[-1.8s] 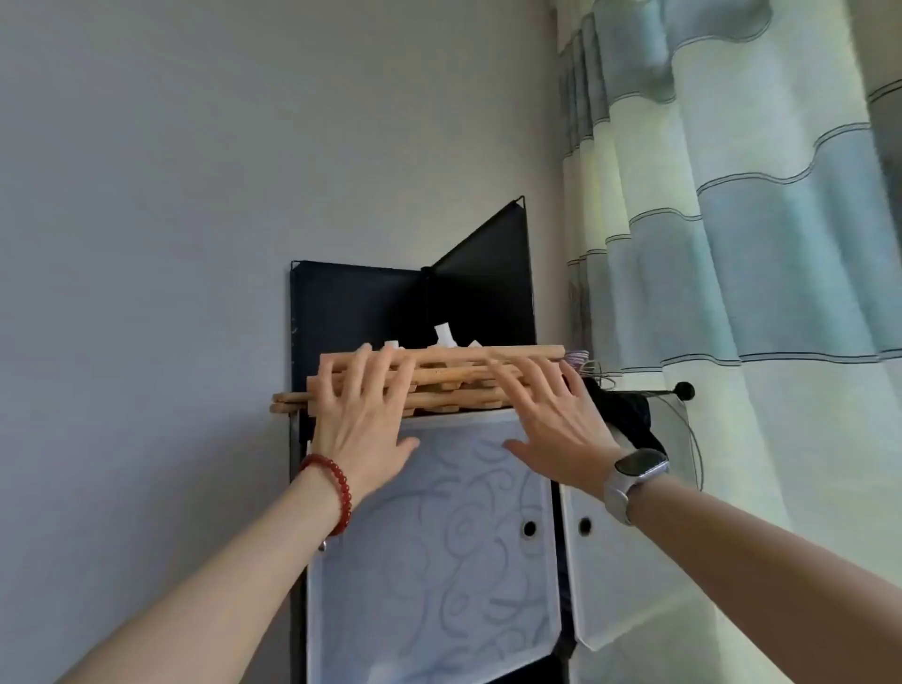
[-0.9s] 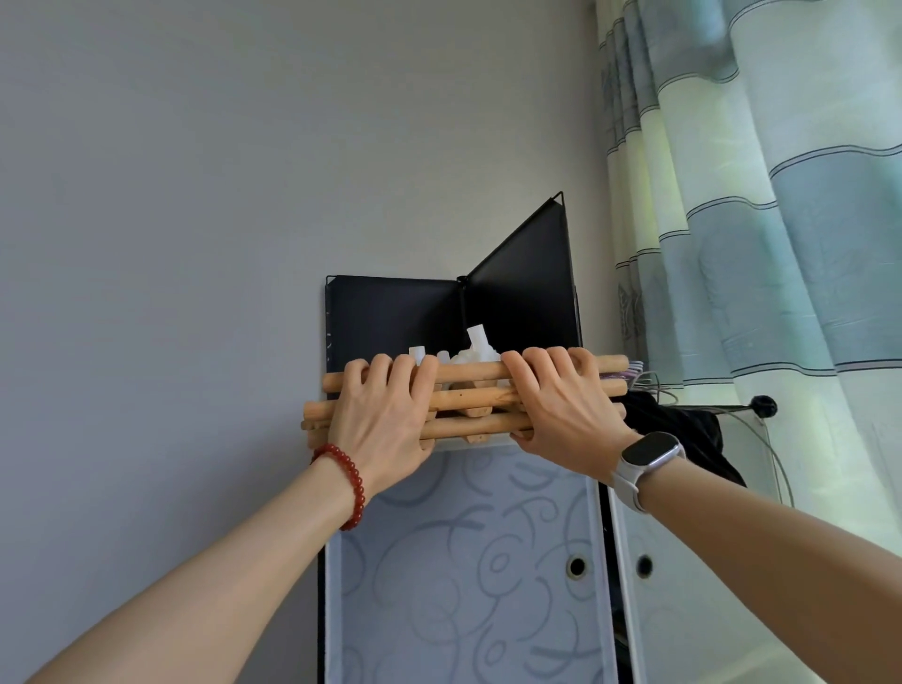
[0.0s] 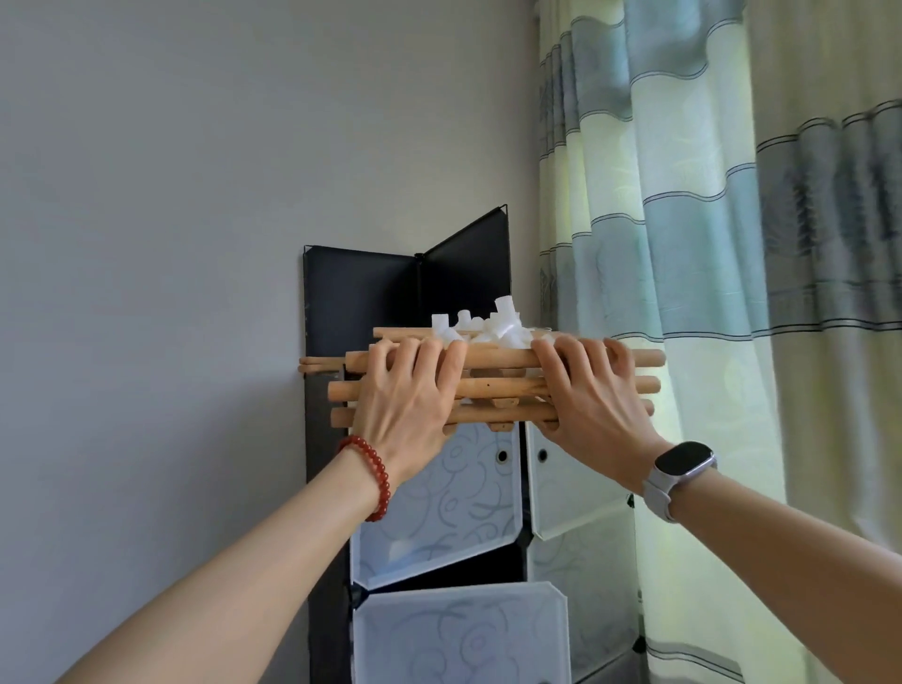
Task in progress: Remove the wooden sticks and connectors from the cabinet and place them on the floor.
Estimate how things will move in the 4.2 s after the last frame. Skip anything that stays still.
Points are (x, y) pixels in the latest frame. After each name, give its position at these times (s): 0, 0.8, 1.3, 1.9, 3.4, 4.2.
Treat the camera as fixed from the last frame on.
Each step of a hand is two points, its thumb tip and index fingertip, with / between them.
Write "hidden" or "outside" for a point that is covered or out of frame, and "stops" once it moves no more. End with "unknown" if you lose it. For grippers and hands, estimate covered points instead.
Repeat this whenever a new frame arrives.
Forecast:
large bunch of wooden sticks: (423, 334) outside hidden hidden hidden hidden
large bunch of white plastic connectors: (468, 322) outside hidden hidden hidden hidden
left hand: (428, 408)/(447, 344) outside unknown

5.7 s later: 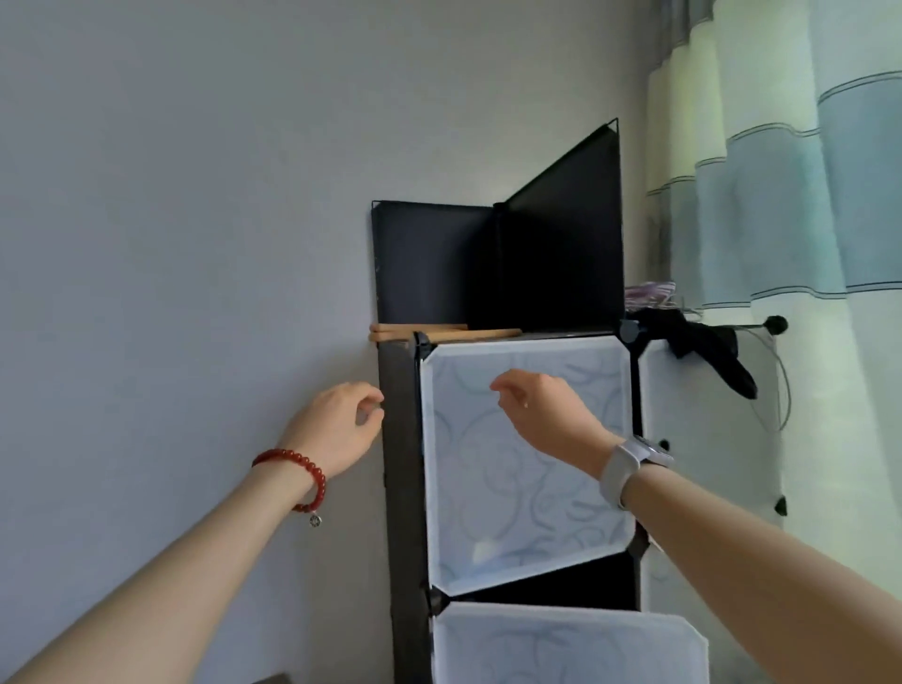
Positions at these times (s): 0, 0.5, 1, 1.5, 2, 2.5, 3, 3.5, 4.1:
small bunch of wooden sticks: (419, 331) (419, 331) (421, 325) (426, 280) (403, 195) (423, 270) outside hidden hidden
single wooden stick: (472, 336) (472, 336) (451, 349) (469, 253) (486, 216) (527, 315) outside hidden hidden
left hand: (379, 406)/(383, 394) (368, 312)/(365, 302) (403, 329)/(395, 329) (397, 306)/(396, 284) (381, 261)/(365, 234) (416, 392)/(395, 349) outside unknown
right hand: (507, 388)/(491, 386) (426, 298)/(416, 295) (429, 332)/(430, 334) (437, 264)/(429, 256) (463, 243)/(453, 225) (563, 376)/(513, 326) outside unknown

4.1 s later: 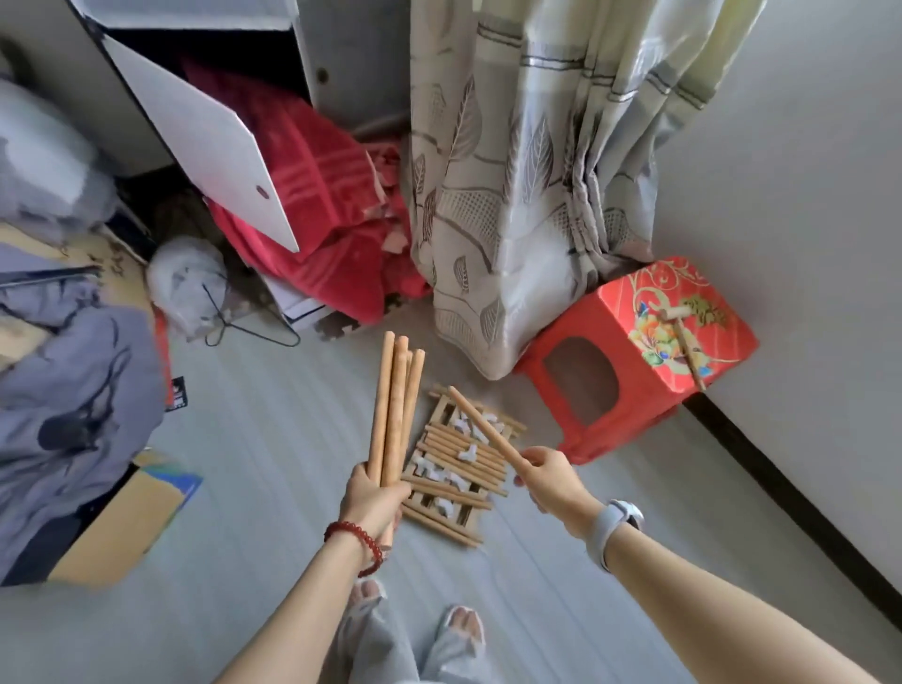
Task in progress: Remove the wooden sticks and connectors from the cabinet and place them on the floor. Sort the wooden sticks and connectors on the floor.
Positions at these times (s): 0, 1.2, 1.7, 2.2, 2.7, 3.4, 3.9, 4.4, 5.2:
small bunch of wooden sticks: (395, 416) (358, 443) (312, 442) stops
single wooden stick: (489, 430) (378, 449) (365, 429) stops
small wooden mallet: (684, 338) (684, 338) (684, 338) (646, 337) (639, 346) (463, 472) (369, 553) (370, 563) (370, 563)
left hand: (400, 493)/(389, 479) (369, 478)/(342, 464) (432, 417)/(425, 401) (638, 366)/(642, 343) (612, 367)/(612, 353) (433, 511)/(433, 503) (350, 567)/(340, 561) (403, 522)/(393, 511) (455, 507)/(434, 483)
right hand: (510, 449)/(511, 472) (385, 461)/(382, 459) (469, 425)/(460, 422) (672, 362)/(680, 355) (664, 377)/(665, 374) (484, 487)/(486, 494) (396, 548)/(393, 546) (436, 493)/(433, 476) (468, 461)/(452, 441)

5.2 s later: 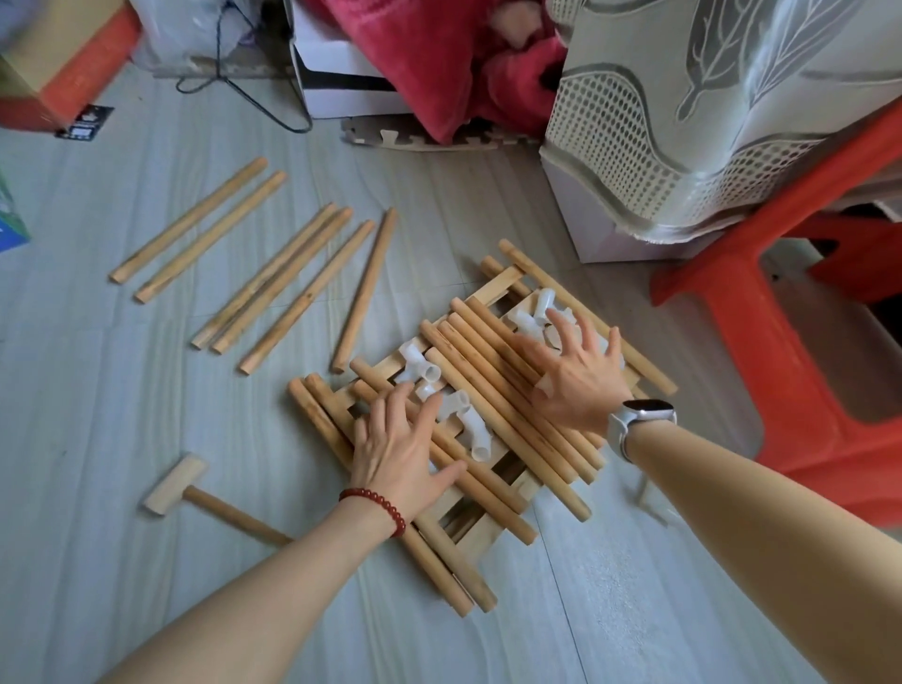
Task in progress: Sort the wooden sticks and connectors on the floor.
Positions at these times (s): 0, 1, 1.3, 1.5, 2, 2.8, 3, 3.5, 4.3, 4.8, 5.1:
large bunch of wooden sticks: (505, 409) (505, 409) (505, 409) (505, 409) (505, 409) (505, 409) (505, 409) (505, 409) (489, 403) (478, 420) (495, 420)
large bunch of white plastic connectors: (552, 324) (543, 335) (572, 373) (626, 442) (655, 528) stops
small bunch of white plastic connectors: (445, 399) (457, 407) (450, 404) (456, 414) (459, 414) (473, 426) (477, 452) (619, 556) (578, 565) stops
white plastic connector: (429, 479) (429, 479) (429, 479) (429, 479) (429, 479) (429, 479) (429, 479) (429, 479) (435, 489) (432, 448) (539, 438)
white plastic connector: hidden hidden hidden (557, 365) (557, 365) (636, 355) (643, 470) (643, 470) hidden hidden hidden
left hand: (463, 470)/(438, 396) (489, 418)/(466, 381) (495, 456)/(466, 398) (496, 453)/(474, 412) (493, 462)/(471, 421) (482, 454)/(486, 407) (480, 475)/(499, 434) (600, 569)/(641, 552) (434, 538)/(423, 480) (455, 460)/(450, 435) (535, 412)/(520, 400)
right hand: (534, 387)/(516, 326) (535, 346)/(524, 315) (575, 370)/(573, 355) (641, 448)/(632, 435) (644, 451)/(641, 453) (636, 367)/(636, 351) (655, 479)/(645, 464) (690, 464)/(685, 421) (492, 474)/(513, 392) (506, 452)/(507, 403) (536, 440)/(530, 419)

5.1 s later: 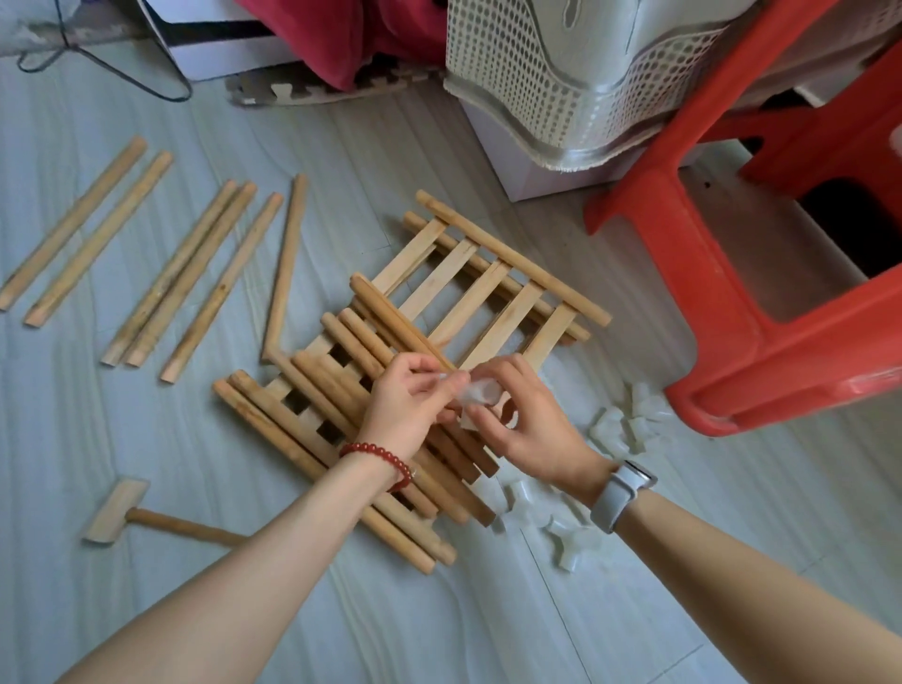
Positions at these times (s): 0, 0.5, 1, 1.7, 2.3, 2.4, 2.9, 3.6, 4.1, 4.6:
large bunch of wooden sticks: (395, 388) (395, 388) (369, 411) (311, 456) (235, 469) (230, 468) (94, 507) (5, 653) outside outside
white plastic connector: (476, 396) (551, 424) hidden hidden hidden hidden hidden hidden hidden hidden
left hand: (465, 373)/(448, 363) (403, 461)/(396, 411) (370, 484)/(304, 409) (344, 420)/(314, 405) (272, 403)/(292, 414) (273, 418)/(301, 419) (190, 461)/(212, 460) (39, 605)/outside (323, 508)/(330, 457) (385, 488)/(355, 468)
right hand: (468, 401)/(463, 379) (581, 410)/(579, 401) (407, 411)/(439, 393) (348, 453)/(354, 427) (293, 507)/(286, 428) (285, 500)/(287, 419) (169, 529)/(171, 455) (129, 582)/(105, 567) (364, 456)/(358, 439) (498, 419)/(422, 378)

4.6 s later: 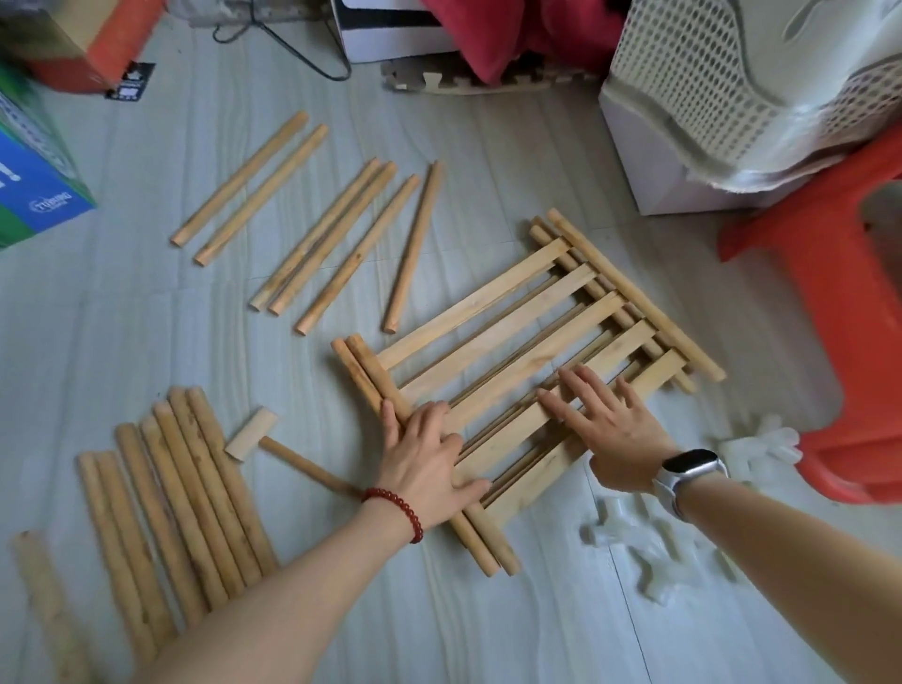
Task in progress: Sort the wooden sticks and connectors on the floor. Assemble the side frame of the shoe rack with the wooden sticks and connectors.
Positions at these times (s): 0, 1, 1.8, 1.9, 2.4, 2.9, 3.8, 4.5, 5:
slatted wooden shelf panel: (533, 362) (489, 316) (425, 333) (421, 336) (424, 357) (446, 362) (397, 487) (382, 512) (412, 445)
white plastic connector: hidden hidden (739, 472) (736, 473) (730, 466) (803, 431) outside (803, 674) (686, 347)
left hand: (488, 476)/(456, 450) (489, 465)/(486, 362) (422, 512)/(413, 396) (419, 523)/(412, 405) (410, 523)/(417, 417) (481, 549)/(444, 422) (671, 620)/(590, 542) outside/(592, 569) (590, 325)/(583, 286)
right hand: (606, 435)/(538, 378) (650, 563)/(612, 505) (716, 492)/(713, 467) (721, 495)/(713, 464) (728, 463)/(718, 439) (739, 403)/(776, 421) outside/(808, 532) (836, 629)/(807, 645) (661, 483)/(643, 439)

